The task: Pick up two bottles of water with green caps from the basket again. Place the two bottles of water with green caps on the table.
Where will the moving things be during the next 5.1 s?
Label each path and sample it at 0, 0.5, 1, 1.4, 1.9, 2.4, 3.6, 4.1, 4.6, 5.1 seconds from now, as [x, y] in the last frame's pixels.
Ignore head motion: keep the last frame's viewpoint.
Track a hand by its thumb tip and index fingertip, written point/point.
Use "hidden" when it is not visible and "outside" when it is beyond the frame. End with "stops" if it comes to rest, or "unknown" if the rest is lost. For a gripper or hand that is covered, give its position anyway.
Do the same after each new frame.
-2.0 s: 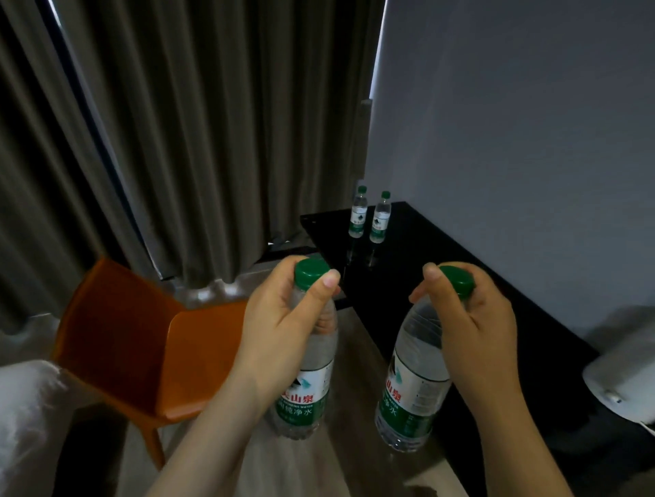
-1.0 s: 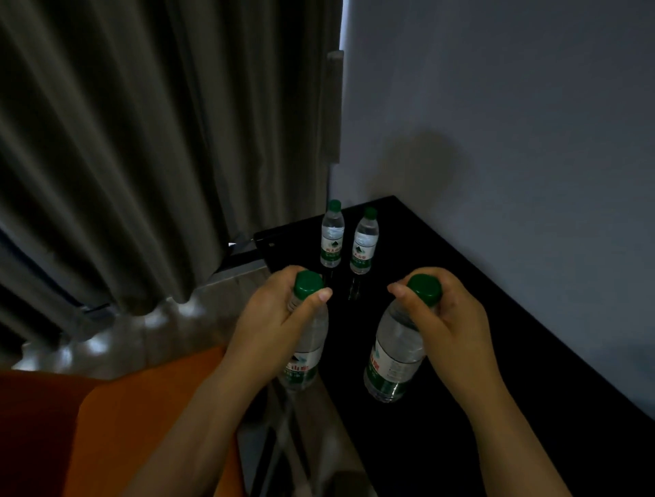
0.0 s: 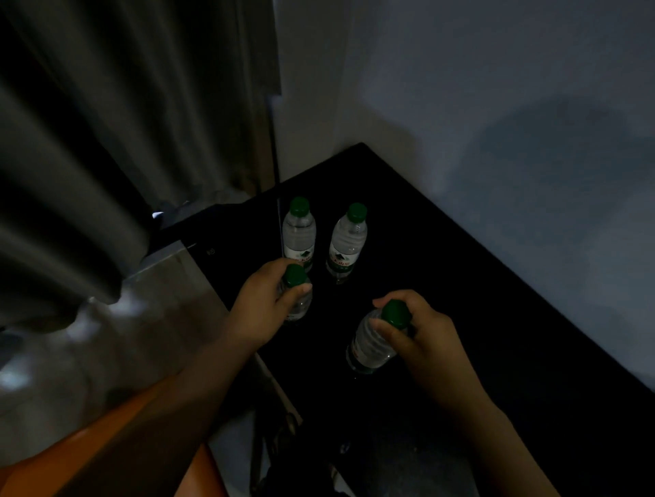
green-capped water bottle: [376, 339] [366, 319] [348, 284] [348, 284] [349, 284] [349, 287] [349, 287] hidden hidden hidden
left hand: [304, 282]/[301, 267] [301, 269]/[297, 259] [297, 268]/[294, 258] [299, 268]/[293, 260] [300, 266]/[291, 259] [324, 284]/[321, 254] outside outside unknown
right hand: [374, 320]/[377, 305] [358, 300]/[363, 289] [341, 265]/[346, 257] [345, 266]/[349, 256] [351, 283]/[367, 239] [392, 346]/[398, 324] outside unknown

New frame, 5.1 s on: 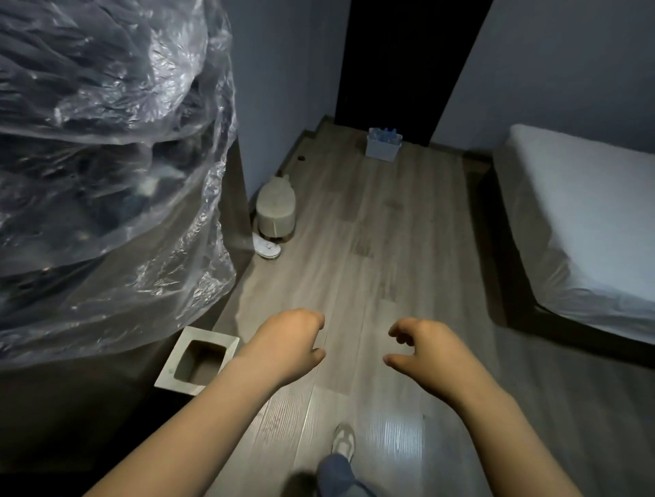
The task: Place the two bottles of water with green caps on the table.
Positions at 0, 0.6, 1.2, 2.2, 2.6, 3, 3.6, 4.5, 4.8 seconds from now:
left hand: [325, 343]/[319, 322] [395, 207]/[386, 196] [377, 128]/[373, 124] [387, 71]/[383, 71] [385, 60]/[381, 59] [383, 50]/[380, 50] [395, 41]/[393, 42] [395, 44]/[392, 46] [393, 52]/[391, 53]
right hand: [384, 354]/[387, 329] [436, 213]/[436, 200] [408, 134]/[410, 128] [408, 81]/[409, 78] [403, 68]/[405, 66] [399, 58]/[401, 57] [412, 47]/[413, 47] [410, 50]/[410, 49] [407, 57]/[407, 58]

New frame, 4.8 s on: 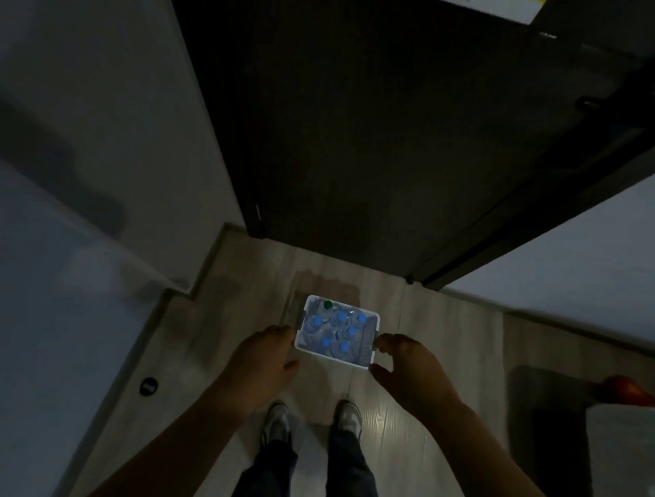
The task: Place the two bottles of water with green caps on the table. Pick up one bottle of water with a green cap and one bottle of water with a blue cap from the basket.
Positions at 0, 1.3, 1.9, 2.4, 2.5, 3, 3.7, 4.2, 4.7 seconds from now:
green-capped water bottle: [326, 310] [326, 310] [325, 310] [324, 306] [324, 303] [322, 285] [60, 162] hidden hidden
blue-capped water bottle: [341, 320] [341, 320] [338, 316] [339, 314] [340, 312] [352, 302] [236, 137] hidden hidden
left hand: [302, 354]/[295, 343] [327, 310]/[323, 300] [329, 306]/[326, 300] [328, 303]/[325, 299] [329, 300]/[325, 297] [327, 281]/[324, 269] outside unknown
right hand: [368, 365]/[370, 340] [336, 320]/[338, 308] [337, 321]/[339, 311] [341, 317]/[341, 307] [343, 315]/[343, 305] [358, 306]/[362, 285] outside unknown

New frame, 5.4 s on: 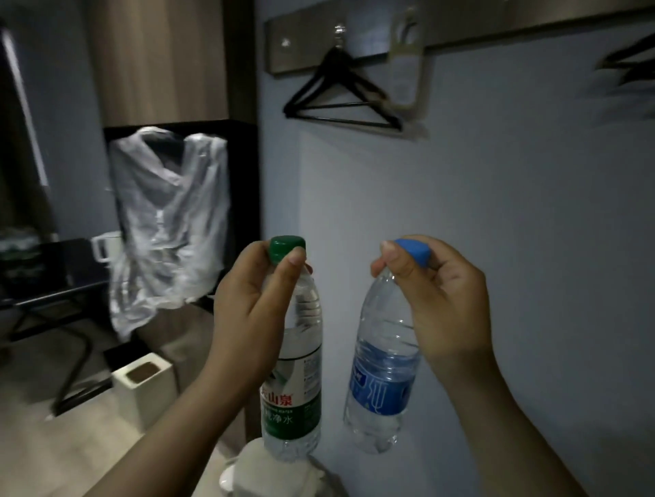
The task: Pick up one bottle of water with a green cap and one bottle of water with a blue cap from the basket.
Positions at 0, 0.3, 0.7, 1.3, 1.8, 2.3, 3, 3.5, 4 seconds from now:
green-capped water bottle: [294, 350] [98, 348] outside outside outside outside outside outside outside
blue-capped water bottle: [387, 348] [188, 334] [82, 319] [36, 280] outside outside outside outside outside
left hand: [297, 249]/[305, 257] [101, 253]/[116, 256] outside/[5, 265] outside outside outside outside outside outside
right hand: [390, 248]/[379, 261] [186, 248]/[191, 256] [72, 246]/[79, 254] [19, 230]/[23, 237] outside outside outside outside outside

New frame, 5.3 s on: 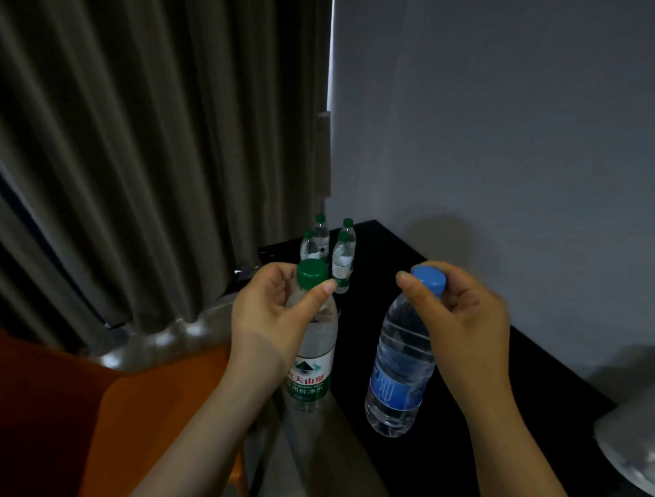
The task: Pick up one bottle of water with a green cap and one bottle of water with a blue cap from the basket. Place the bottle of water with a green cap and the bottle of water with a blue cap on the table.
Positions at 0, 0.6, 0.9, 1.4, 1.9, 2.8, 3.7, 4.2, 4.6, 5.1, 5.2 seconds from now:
green-capped water bottle: [313, 338] [338, 270] [336, 274] [328, 270] [328, 267] [328, 266] [325, 269] [325, 269] [325, 269] hidden hidden
blue-capped water bottle: [405, 354] [393, 291] [390, 302] [374, 306] [368, 303] [359, 293] [359, 292] [359, 292] [359, 292] [359, 292] hidden
left hand: [331, 284]/[316, 279] [344, 255]/[339, 248] [341, 263]/[339, 255] [332, 259]/[327, 257] [333, 256]/[327, 253] [332, 255]/[324, 252] [334, 247]/[333, 237] [346, 272]/[350, 266] [396, 314]/[410, 308] outside outside
right hand: [408, 277]/[410, 275] [388, 237]/[395, 233] [381, 250]/[387, 246] [366, 256]/[370, 256] [357, 257]/[362, 256] [351, 254]/[356, 251] [359, 289]/[364, 282] [375, 303]/[380, 295] [429, 353]/[440, 351] outside outside

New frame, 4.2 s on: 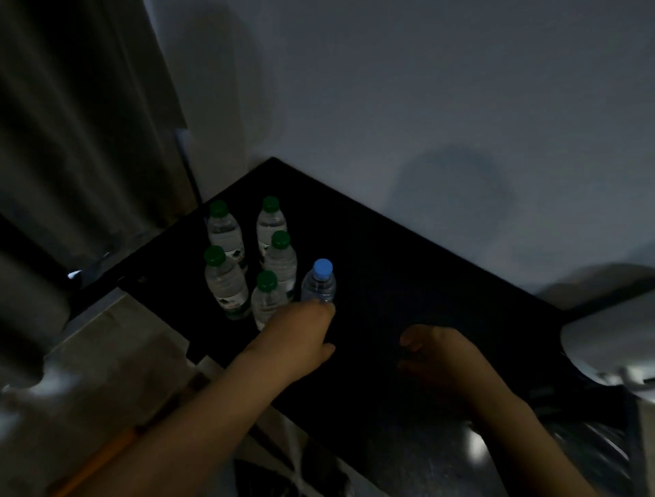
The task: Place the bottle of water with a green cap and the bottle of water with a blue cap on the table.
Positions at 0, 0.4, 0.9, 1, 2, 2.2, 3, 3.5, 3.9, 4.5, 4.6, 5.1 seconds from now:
left hand: [339, 339]/[334, 316] [470, 408]/[471, 373] outside outside unknown
right hand: [397, 366]/[394, 343] [539, 453]/[540, 432] outside outside unknown

